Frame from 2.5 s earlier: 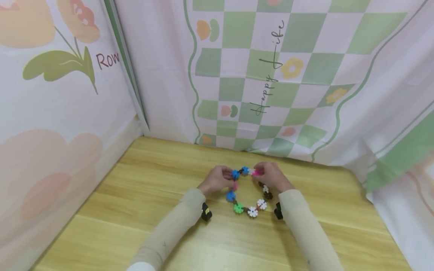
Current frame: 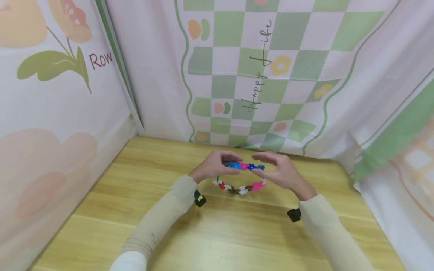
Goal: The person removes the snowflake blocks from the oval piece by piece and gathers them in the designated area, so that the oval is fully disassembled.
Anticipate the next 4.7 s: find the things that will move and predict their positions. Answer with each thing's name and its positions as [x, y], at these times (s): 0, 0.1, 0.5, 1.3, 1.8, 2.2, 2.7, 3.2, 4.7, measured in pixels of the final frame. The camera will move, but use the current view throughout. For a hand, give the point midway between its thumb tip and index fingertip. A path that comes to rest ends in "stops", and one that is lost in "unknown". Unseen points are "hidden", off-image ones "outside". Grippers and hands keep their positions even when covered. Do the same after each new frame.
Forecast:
right hand: [262, 164] [257, 165] [251, 167] [249, 167] [252, 166] [256, 167] [260, 170] [266, 169] [260, 164]

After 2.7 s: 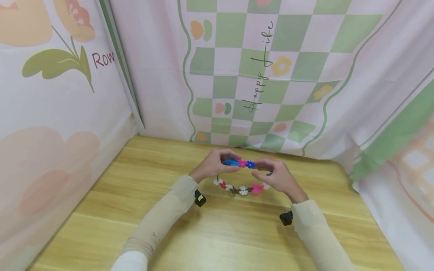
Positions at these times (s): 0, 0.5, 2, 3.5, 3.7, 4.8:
dark blue snowflake block: [250, 164] [254, 164] [256, 161] [294, 171] [295, 175] hidden
left hand: [249, 163] [253, 163] [258, 162] [252, 158] stops
right hand: [261, 169] [266, 168] [260, 163] [300, 172] [300, 176] [296, 177]

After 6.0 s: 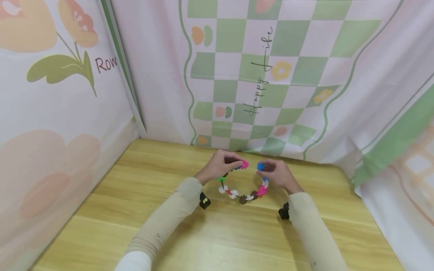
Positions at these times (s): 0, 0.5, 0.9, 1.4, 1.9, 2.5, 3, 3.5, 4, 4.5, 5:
ring of multicolored snowflake blocks: [244, 185] [242, 188] [240, 189] [238, 189] [239, 190] [240, 193] [242, 196] stops
pink snowflake block: [245, 164] [246, 168] [244, 169] [242, 168] [240, 171] [243, 171] [245, 171] [245, 170] [244, 170] [245, 170] [271, 165]
left hand: [254, 163] [255, 166] [254, 167] [251, 167] [246, 172] [247, 171] [249, 172] [249, 171] [249, 171] [249, 172] [244, 170]
right hand: [267, 168] [261, 175] [255, 175] [250, 173] [250, 174] [252, 176] [259, 173] [254, 172] [253, 172] [254, 172] [278, 165]

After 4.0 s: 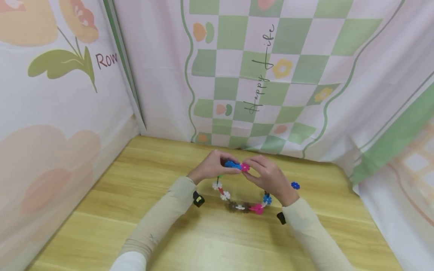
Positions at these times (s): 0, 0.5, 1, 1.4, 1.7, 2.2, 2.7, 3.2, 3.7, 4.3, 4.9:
pink snowflake block: [245, 167] [246, 168] [271, 162] [300, 175] [309, 186] [310, 191] stops
right hand: [253, 169] [254, 169] [278, 163] [306, 177] [315, 187] [316, 192] [311, 184] [269, 170] [247, 167] stops

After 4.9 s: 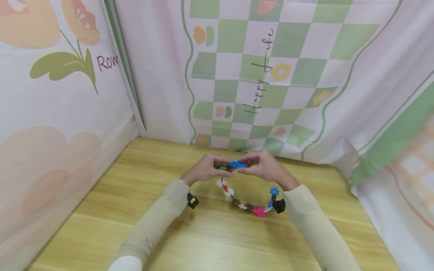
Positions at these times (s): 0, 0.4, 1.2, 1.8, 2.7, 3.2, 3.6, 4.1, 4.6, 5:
light blue snowflake block: [242, 165] [242, 165] [243, 167] [244, 165] [244, 165] [245, 165] [256, 162] [287, 168] [301, 191] [303, 201]
left hand: [243, 171] [243, 167] [242, 166] [243, 166] [242, 165] [243, 165] [239, 164] [233, 164] stops
right hand: [246, 168] [247, 168] [247, 169] [248, 169] [248, 168] [248, 168] [259, 164] [291, 170] [306, 193] [307, 205]

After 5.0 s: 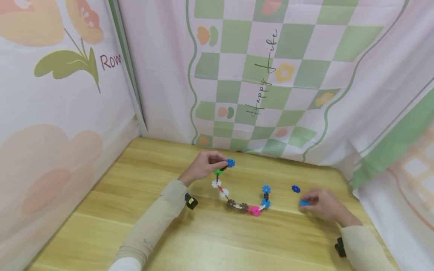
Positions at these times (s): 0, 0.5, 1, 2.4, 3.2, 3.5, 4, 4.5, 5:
light blue snowflake block: [231, 163] [232, 163] [233, 163] [238, 164] [239, 164] [253, 154] [287, 161] [317, 191] [320, 208]
right hand: [308, 206] [309, 208] [288, 183] [243, 166] [245, 165] [258, 154] [292, 163] [321, 192] [324, 210]

